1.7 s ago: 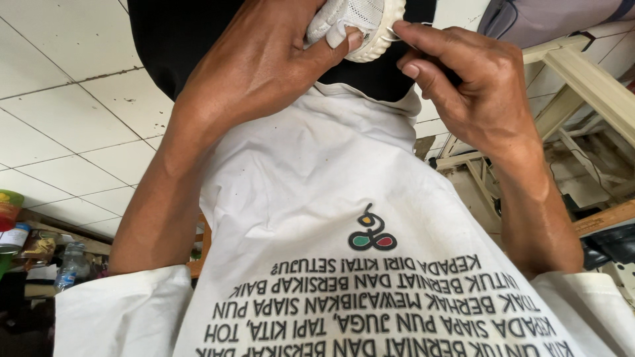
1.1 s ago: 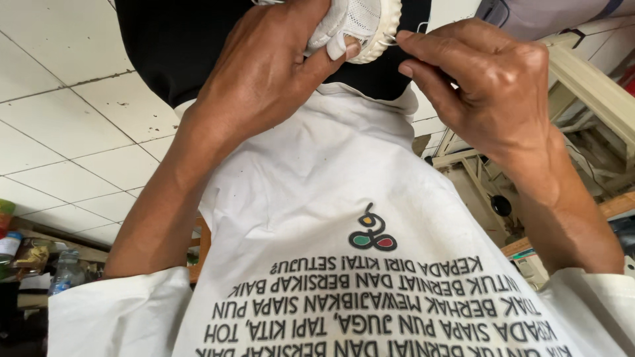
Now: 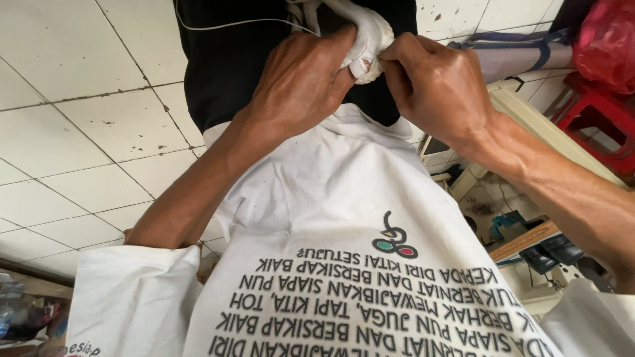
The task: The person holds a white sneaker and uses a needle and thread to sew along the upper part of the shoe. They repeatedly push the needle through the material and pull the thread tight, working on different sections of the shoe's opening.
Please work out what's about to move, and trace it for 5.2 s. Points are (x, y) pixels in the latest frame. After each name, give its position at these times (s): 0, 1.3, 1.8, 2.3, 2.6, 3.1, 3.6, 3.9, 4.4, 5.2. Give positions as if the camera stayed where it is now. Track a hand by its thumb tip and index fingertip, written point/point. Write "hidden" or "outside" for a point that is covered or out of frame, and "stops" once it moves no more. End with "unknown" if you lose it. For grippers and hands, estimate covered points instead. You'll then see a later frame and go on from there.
white sneaker: (357, 28) (382, 54) (401, 49) (397, 50) (406, 28) (403, 24) (355, 8) (371, 2) (411, 4) outside
wooden-handled sewing awl: hidden (432, 70) (449, 71) (446, 74) (458, 57) (450, 63) hidden hidden hidden (519, 31)
length of white thread: (248, 22) (248, 22) (248, 22) (248, 22) (248, 22) (248, 22) (248, 22) (248, 22) (248, 22) outside
left hand: (342, 69)/(341, 59) (364, 24)/(339, 39) (392, 28)/(371, 55) (390, 38)/(377, 56) (391, 13)/(377, 28) (395, 52)/(402, 45) (357, 63)/(361, 56) (369, 47)/(372, 39) (418, 62)/(420, 50) outside
right hand: (398, 60)/(394, 61) (411, 63)/(412, 63) (427, 61)/(434, 66) (423, 62)/(429, 67) (432, 48)/(442, 43) (430, 55)/(443, 46) (387, 57)/(394, 54) (394, 47)/(397, 44) (453, 55)/(458, 55) (491, 32)/(486, 36)

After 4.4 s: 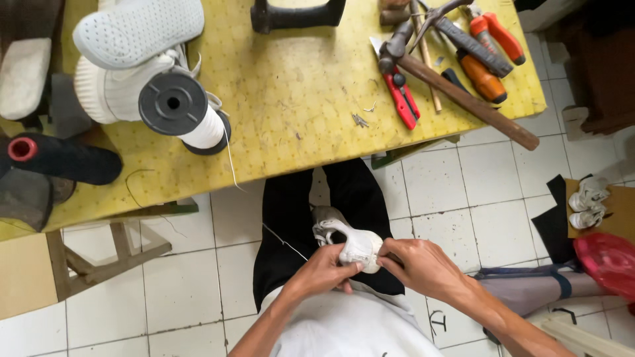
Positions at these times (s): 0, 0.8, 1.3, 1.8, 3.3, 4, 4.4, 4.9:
white sneaker: (352, 243) (367, 233) (362, 232) (363, 229) (365, 243) (365, 232) (366, 234) (359, 240)
wooden-handled sewing awl: hidden (408, 242) (399, 243) (401, 241) hidden hidden (400, 254) (397, 256)
length of white thread: (285, 243) (336, 237) (324, 228) (342, 227) (299, 234) (309, 231) (308, 237) (297, 230)
left hand: (364, 264)/(365, 259) (330, 240)/(333, 243) (322, 219)/(319, 224) (354, 229)/(358, 229) (365, 250)/(367, 254) (360, 240)/(362, 248) (361, 244)/(369, 248) (346, 242)/(348, 242)
right hand: (382, 258)/(385, 258) (395, 245)/(396, 247) (387, 245)/(387, 247) (387, 242)/(387, 244) (390, 256)/(389, 254) (391, 253)/(389, 233) (390, 254)/(387, 230) (381, 255)/(382, 234)

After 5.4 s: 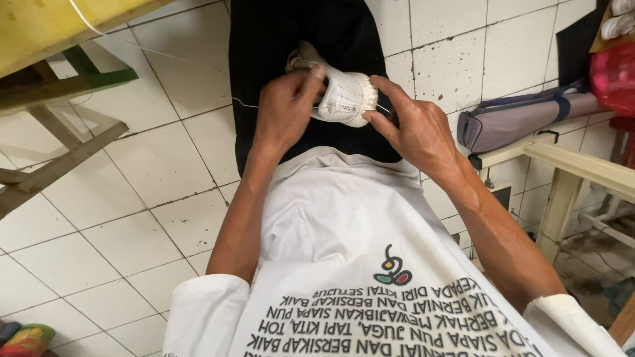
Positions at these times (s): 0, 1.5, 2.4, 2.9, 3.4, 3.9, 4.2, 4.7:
white sneaker: (339, 93) (339, 100) (343, 98) (337, 97) (294, 106) (295, 111) stops
wooden-handled sewing awl: (391, 115) (418, 134) (400, 138) (494, 109) (352, 121) (363, 109) (340, 101) (309, 115)
length of white thread: (252, 105) (384, 119) (381, 121) (380, 119) (326, 131) (256, 130) (245, 121) (243, 111)
left hand: (319, 69)/(311, 102) (333, 88)/(319, 116) (333, 83)/(315, 114) (320, 81)/(303, 112) (266, 90)/(257, 119) (246, 115)/(246, 139) (207, 104)/(220, 116) (195, 41)/(206, 71)
right hand: (370, 115)/(376, 80) (408, 134)/(401, 122) (380, 137)/(384, 131) (507, 78)/(507, 78) (345, 127)/(335, 133) (331, 107)/(334, 107) (308, 95)/(316, 100) (276, 114)/(290, 121)

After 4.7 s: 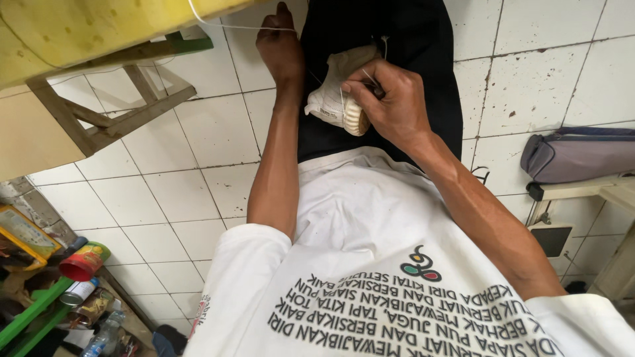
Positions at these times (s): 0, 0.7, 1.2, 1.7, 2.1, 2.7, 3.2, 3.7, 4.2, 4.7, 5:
white sneaker: (339, 91) (339, 91) (368, 76) (408, 75) (421, 78) (419, 80) (395, 94) (393, 93) (366, 80) stops
wooden-handled sewing awl: (376, 89) (372, 100) (414, 74) (532, 105) (481, 113) (472, 117) (443, 133) (445, 132) (422, 117) (420, 107) (417, 100)
length of white thread: (313, 76) (313, 88) (319, 76) (303, 86) stops
left hand: (282, 7)/(285, 38) (299, 30)/(304, 43) (361, 103)/(354, 87) (409, 81)/(393, 82) (421, 92)/(426, 98) (419, 95)/(425, 93) (394, 108)/(395, 112) (391, 121)/(391, 122) (375, 114)/(372, 110) (375, 111)/(356, 112) (375, 108)/(362, 111)
right hand: (344, 83)/(356, 92) (344, 98)/(349, 96) (383, 70)/(389, 72) (517, 99)/(532, 80) (462, 116)/(455, 91) (455, 119)/(442, 98) (425, 130)/(412, 112) (424, 128)/(417, 116) (409, 114)/(411, 113) (405, 108)/(402, 113) (402, 106)/(398, 108)

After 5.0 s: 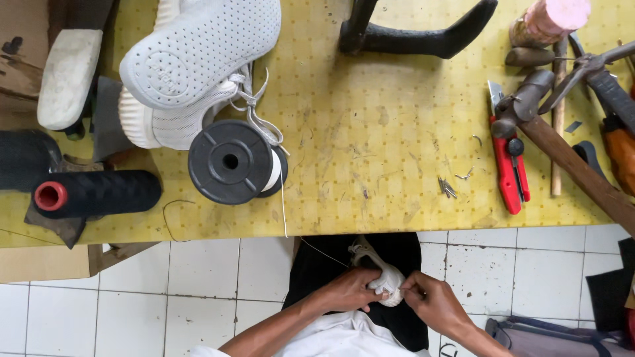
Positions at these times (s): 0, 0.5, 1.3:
white sneaker: (383, 277) (386, 279) (396, 280)
wooden-handled sewing awl: (419, 292) (426, 307) (439, 311)
length of white thread: (327, 255) (327, 255) (356, 257)
left hand: (388, 296)/(377, 294) (394, 305)/(382, 297) (371, 266)/(374, 269)
right hand: (407, 294)/(403, 295) (413, 306)/(412, 297) (427, 310)/(428, 303)

